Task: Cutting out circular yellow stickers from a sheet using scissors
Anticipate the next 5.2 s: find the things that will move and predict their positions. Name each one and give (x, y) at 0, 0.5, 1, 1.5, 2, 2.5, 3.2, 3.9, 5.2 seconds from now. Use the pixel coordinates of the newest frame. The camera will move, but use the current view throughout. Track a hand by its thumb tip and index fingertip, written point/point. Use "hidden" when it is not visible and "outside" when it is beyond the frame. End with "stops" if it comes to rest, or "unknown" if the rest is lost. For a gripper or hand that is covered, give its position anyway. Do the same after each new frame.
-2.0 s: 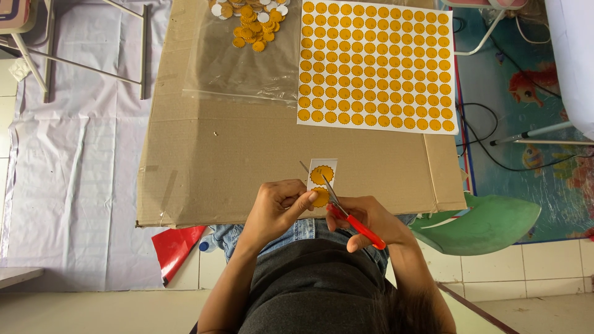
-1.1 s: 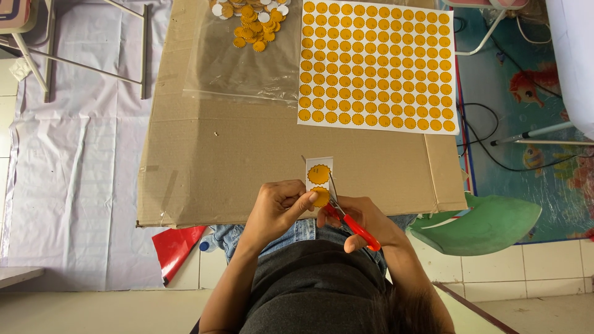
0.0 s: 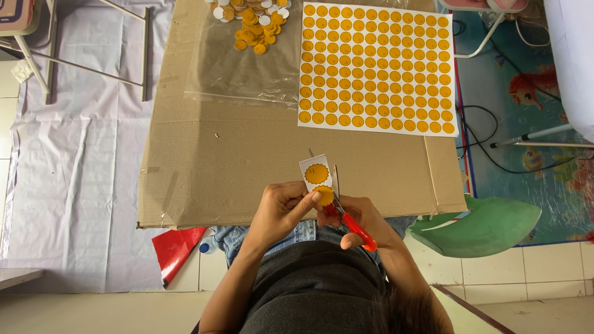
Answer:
left hand: (322, 194)/(305, 214) (315, 192)/(312, 211) (297, 183)/(309, 200) (327, 192)/(314, 216) (332, 195)/(317, 219) (332, 195)/(318, 220) (326, 202)/(305, 222) (331, 197)/(315, 220) (331, 194)/(331, 215)
right hand: (336, 250)/(321, 217) (328, 247)/(321, 222) (323, 242)/(314, 217) (325, 244)/(312, 207) (330, 247)/(313, 209) (330, 248)/(315, 212) (338, 253)/(324, 221) (335, 251)/(321, 220) (329, 246)/(325, 216)

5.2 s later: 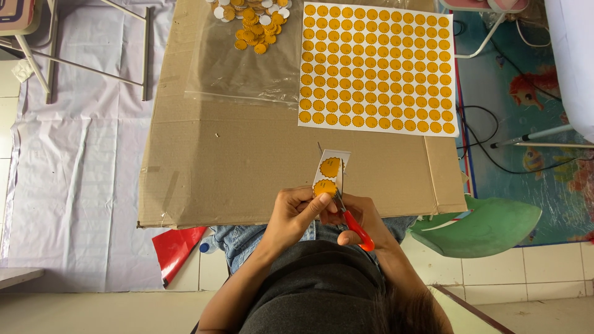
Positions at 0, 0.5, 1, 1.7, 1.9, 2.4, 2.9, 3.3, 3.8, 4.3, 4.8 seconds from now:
red-handled scissors: (343, 209) (341, 208) (339, 208) (330, 198) (327, 199) (325, 203) (322, 204) (325, 201) (329, 200) (330, 207) (336, 210)
paper strip with two yellow stickers: (329, 177) (328, 176) (326, 179) (317, 167) (314, 170) (308, 176) (307, 177) (310, 174) (314, 173) (321, 178) (331, 177)
left hand: (332, 194)/(333, 215) (331, 193)/(332, 213) (329, 195)/(324, 220) (320, 184)/(319, 205) (317, 184)/(313, 202) (313, 187)/(309, 204) (301, 181)/(312, 201) (298, 181)/(305, 204) (300, 185)/(306, 201) (311, 189)/(316, 207) (324, 190)/(322, 214)
right hand: (330, 246)/(326, 216) (327, 243)/(325, 215) (335, 249)/(319, 214) (319, 224)/(316, 209) (315, 226)/(314, 211) (312, 232)/(306, 196) (312, 232)/(306, 193) (314, 229)/(311, 187) (317, 227)/(312, 191) (326, 242)/(307, 202) (322, 241)/(311, 195)

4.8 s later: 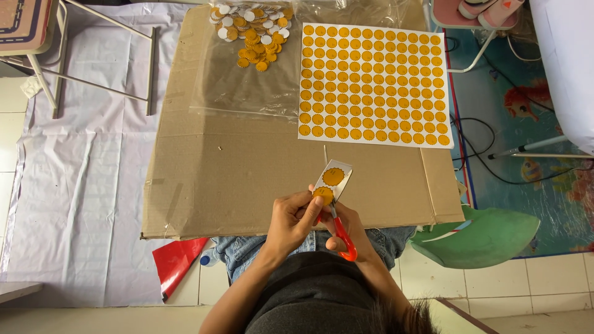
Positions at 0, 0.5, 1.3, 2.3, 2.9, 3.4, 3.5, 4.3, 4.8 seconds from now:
right hand: (322, 247)/(311, 203) (323, 249)/(316, 211) (321, 243)/(318, 214) (314, 242)/(308, 215) (314, 248)/(312, 214) (313, 245)/(312, 210) (312, 245)/(313, 210) (314, 249)/(319, 219) (319, 250)/(313, 210)

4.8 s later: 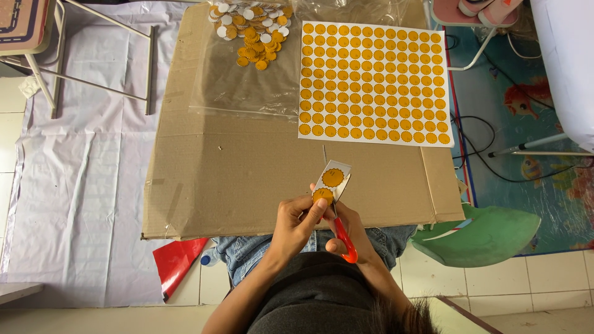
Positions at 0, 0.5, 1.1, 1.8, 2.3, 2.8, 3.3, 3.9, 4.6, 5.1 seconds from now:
paper strip with two yellow stickers: (329, 186) (328, 186) (323, 194) (327, 198) (326, 200) (327, 197) (327, 193) stops
left hand: (331, 197)/(327, 224) (329, 198)/(327, 223) (326, 205)/(322, 233) (318, 209)/(309, 232) (317, 210)/(310, 233) (323, 207)/(317, 231) (328, 205)/(327, 231) stops
right hand: (320, 251)/(314, 210) (317, 249)/(317, 217) (333, 261)/(320, 230) (339, 261)/(326, 234) (342, 264)/(330, 240) (339, 262)/(330, 235) (337, 259)/(327, 233) (335, 256)/(327, 232) (335, 257)/(325, 230) (333, 254)/(321, 226)

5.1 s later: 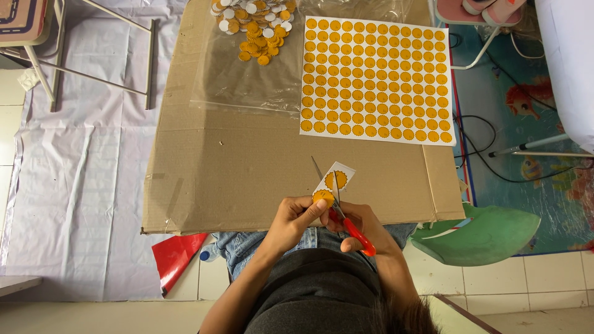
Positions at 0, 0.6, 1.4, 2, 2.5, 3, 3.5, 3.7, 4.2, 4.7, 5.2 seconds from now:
left hand: (332, 198)/(329, 226) (337, 196)/(323, 225) (333, 202)/(328, 229) (325, 200)/(319, 224) (320, 196)/(316, 216) (317, 196)/(314, 219) (317, 198)/(312, 221) (318, 196)/(313, 220) (321, 196)/(321, 220) stops
right hand: (335, 252)/(323, 223) (332, 248)/(324, 223) (337, 255)/(321, 226) (332, 252)/(325, 227) (339, 251)/(327, 227) (337, 253)/(329, 234) (340, 255)/(331, 236) (338, 255)/(331, 236) (334, 252)/(331, 233) (333, 250)/(330, 230) (333, 251)/(326, 231)

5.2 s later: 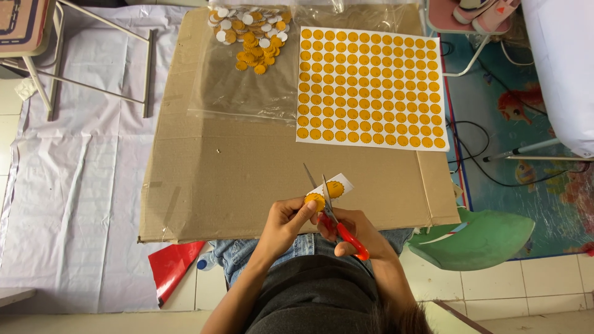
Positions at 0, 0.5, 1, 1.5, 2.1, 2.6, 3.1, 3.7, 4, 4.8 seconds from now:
left hand: (320, 200)/(321, 225) (306, 203)/(309, 219) (304, 200)/(306, 219) (315, 201)/(313, 225) (314, 200)/(309, 225) (315, 201)/(307, 227) (312, 201)/(306, 227) (319, 200)/(320, 228) (322, 201)/(329, 230) (322, 201)/(321, 231)

